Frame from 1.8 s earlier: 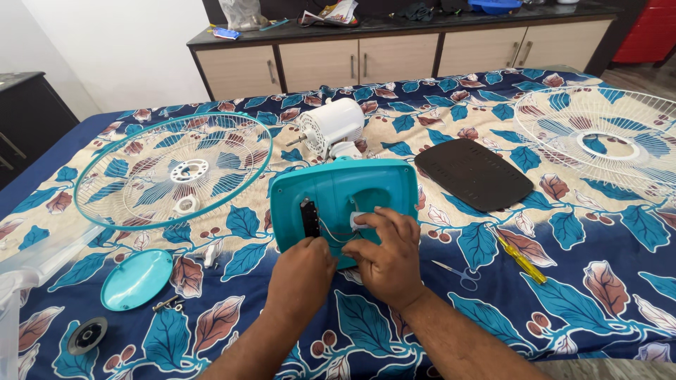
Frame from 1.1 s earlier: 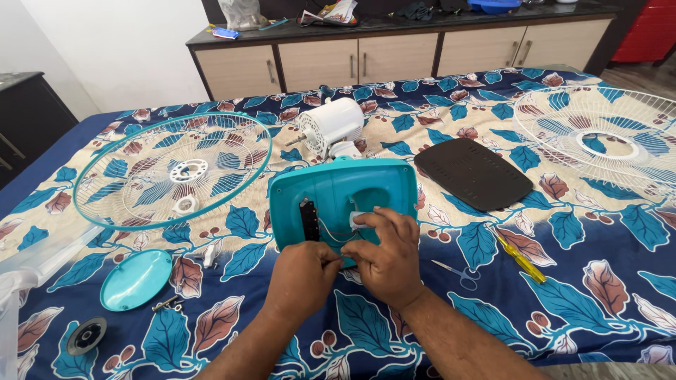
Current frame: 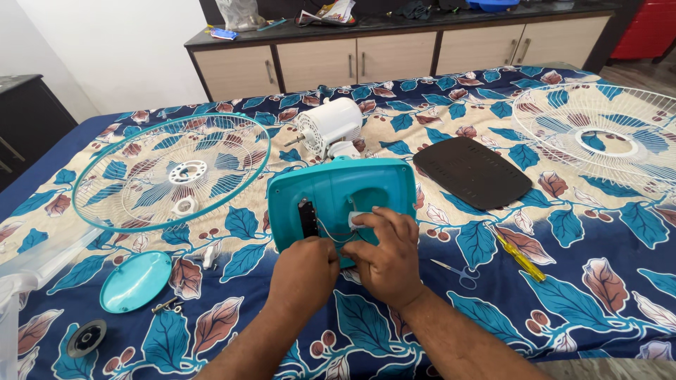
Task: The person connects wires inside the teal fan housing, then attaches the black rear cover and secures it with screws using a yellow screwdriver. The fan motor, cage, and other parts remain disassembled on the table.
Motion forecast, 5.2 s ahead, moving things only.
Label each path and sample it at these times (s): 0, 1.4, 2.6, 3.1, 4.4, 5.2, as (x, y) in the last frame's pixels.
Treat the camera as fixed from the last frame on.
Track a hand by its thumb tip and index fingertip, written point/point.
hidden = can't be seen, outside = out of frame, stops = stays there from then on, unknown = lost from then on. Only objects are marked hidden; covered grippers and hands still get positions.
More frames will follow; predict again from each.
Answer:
thin switch wires: (334, 239) (327, 235) (317, 229) stops
left hand: (334, 257)/(331, 262) (311, 248)/(295, 229) (308, 235)/(293, 214) stops
right hand: (343, 251)/(347, 253) (340, 240)/(341, 237) (317, 218)/(322, 216) (324, 217)/(328, 218) (314, 220)/(320, 219) (317, 221)/(316, 220)

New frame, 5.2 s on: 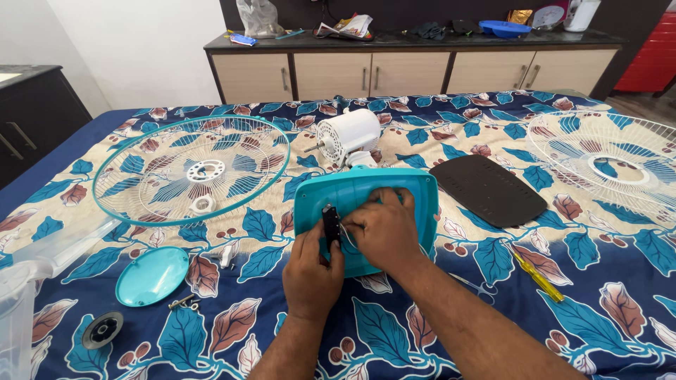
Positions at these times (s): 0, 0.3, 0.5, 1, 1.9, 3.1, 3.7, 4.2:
left hand: (335, 244)/(323, 220) (335, 244)/(323, 220) (336, 244)/(324, 220) (337, 245)/(325, 221) (338, 244)/(325, 220) (338, 230)/(335, 222) (337, 232)/(332, 225) (338, 236)/(332, 223)
right hand: (345, 227)/(345, 226) (345, 227)/(345, 226) (348, 226)/(345, 226) (346, 227)/(346, 224) (349, 226)/(353, 218) stops

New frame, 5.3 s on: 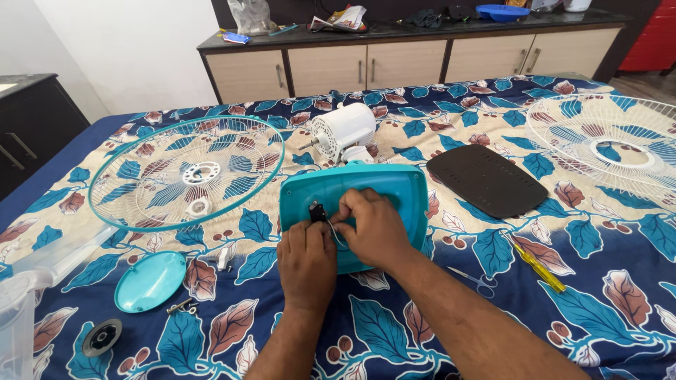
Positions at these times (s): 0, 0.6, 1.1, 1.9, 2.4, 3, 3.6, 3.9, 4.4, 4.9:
left hand: (328, 230)/(322, 224) (324, 238)/(325, 226) (320, 239)/(323, 227) (324, 238)/(311, 216) (324, 238)/(313, 218) (324, 238)/(312, 218) (296, 258)/(263, 229) (315, 262)/(294, 247) (317, 254)/(303, 236) (363, 250)/(360, 219)
right hand: (336, 226)/(345, 215) (336, 225)/(346, 212) (334, 226)/(345, 212) (340, 218)/(342, 208) (339, 233)/(340, 228) (333, 218)/(335, 213) (492, 210)/(507, 188) (503, 228)/(510, 209) (405, 252)/(415, 248) (410, 228)/(414, 228)

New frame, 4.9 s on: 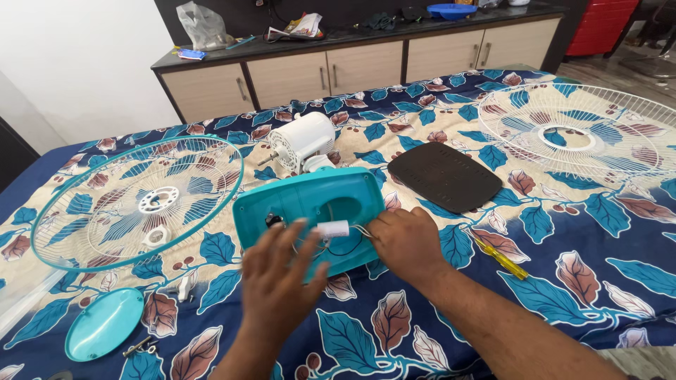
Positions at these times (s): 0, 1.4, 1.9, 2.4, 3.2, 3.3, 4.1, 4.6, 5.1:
black base cover plate: (444, 177) (444, 177) (444, 177) (444, 177) (444, 177) (444, 177) (458, 166) (502, 155) (397, 238)
white capacitor with wires: (333, 229) (323, 227) (321, 225) (314, 222) (321, 227) (320, 227) (320, 227) (320, 227) hidden
left hand: (321, 263)/(313, 233) (330, 229)/(315, 222) (329, 228)/(310, 226) (319, 222)/(304, 222) (341, 236)/(324, 225) (365, 253)/(357, 244) (425, 263)/(417, 257) (387, 249)/(397, 251) (273, 242)/(313, 224)
right hand: (369, 234)/(373, 234) (335, 204)/(335, 194) (329, 204)/(334, 205) (329, 218)/(328, 213) (388, 216)/(389, 206) (423, 202)/(429, 192) (469, 201)/(469, 190) (571, 160)/(569, 158) (484, 310)/(484, 305)

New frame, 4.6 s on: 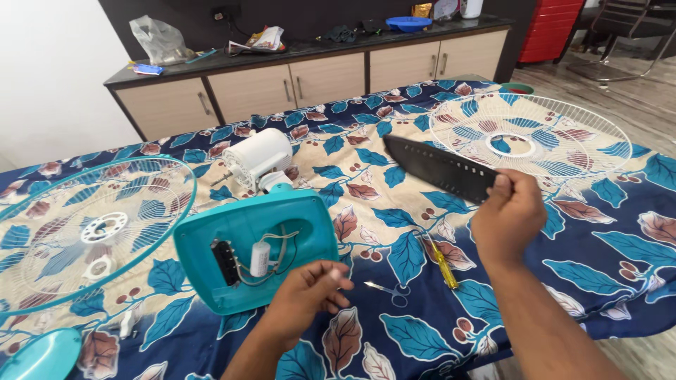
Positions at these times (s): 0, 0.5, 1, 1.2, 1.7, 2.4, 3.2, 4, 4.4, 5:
teal fan base housing with white motor: (257, 245) (257, 245) (257, 245) (257, 245) (258, 207) (247, 206) (259, 200) stops
black base cover plate: (444, 171) (332, 268) (251, 279) (251, 264) (264, 264) (272, 259) stops
left hand: (335, 272)/(348, 273) (202, 280)/(251, 254) (198, 321)/(191, 309) (196, 299)/(181, 296) (214, 295)/(192, 296) (217, 292)/(195, 299) (209, 288)/(195, 291) (212, 286)/(205, 268) (209, 283)/(208, 271) (192, 245)/(212, 243)
right hand: (503, 175)/(502, 172) (417, 336)/(415, 331) (329, 274)/(334, 252) (327, 259)/(334, 234) (333, 254)/(340, 234) (339, 250)/(347, 231) (335, 248)/(344, 228) (334, 246)/(334, 230) stops

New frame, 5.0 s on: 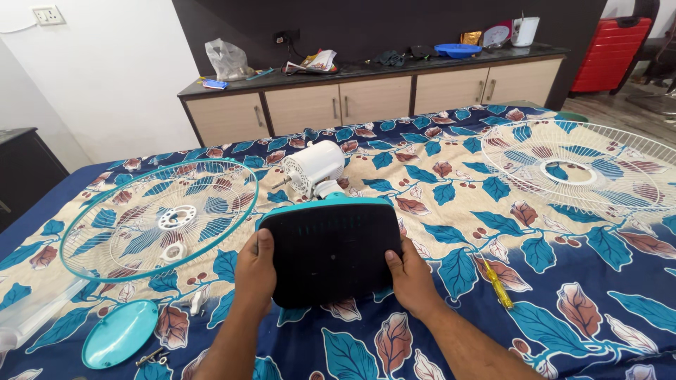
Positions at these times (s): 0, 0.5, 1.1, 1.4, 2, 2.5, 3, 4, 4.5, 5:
left hand: (267, 232)/(279, 234) (275, 227)/(277, 236) (303, 251)/(280, 236) (309, 266)/(280, 243) (304, 291)/(278, 263) (302, 290)/(278, 262) (301, 291)/(269, 255) (154, 362)/(155, 343) (156, 352)/(155, 351) (158, 322)/(158, 324)
right hand: (387, 250)/(389, 236) (388, 242)/(384, 227) (364, 217)/(378, 216) (365, 225)/(380, 216) (366, 261)/(392, 225) (362, 262)/(388, 223) (373, 247)/(414, 220) outside/(209, 365) (211, 377)/(217, 365) (211, 376)/(217, 366)

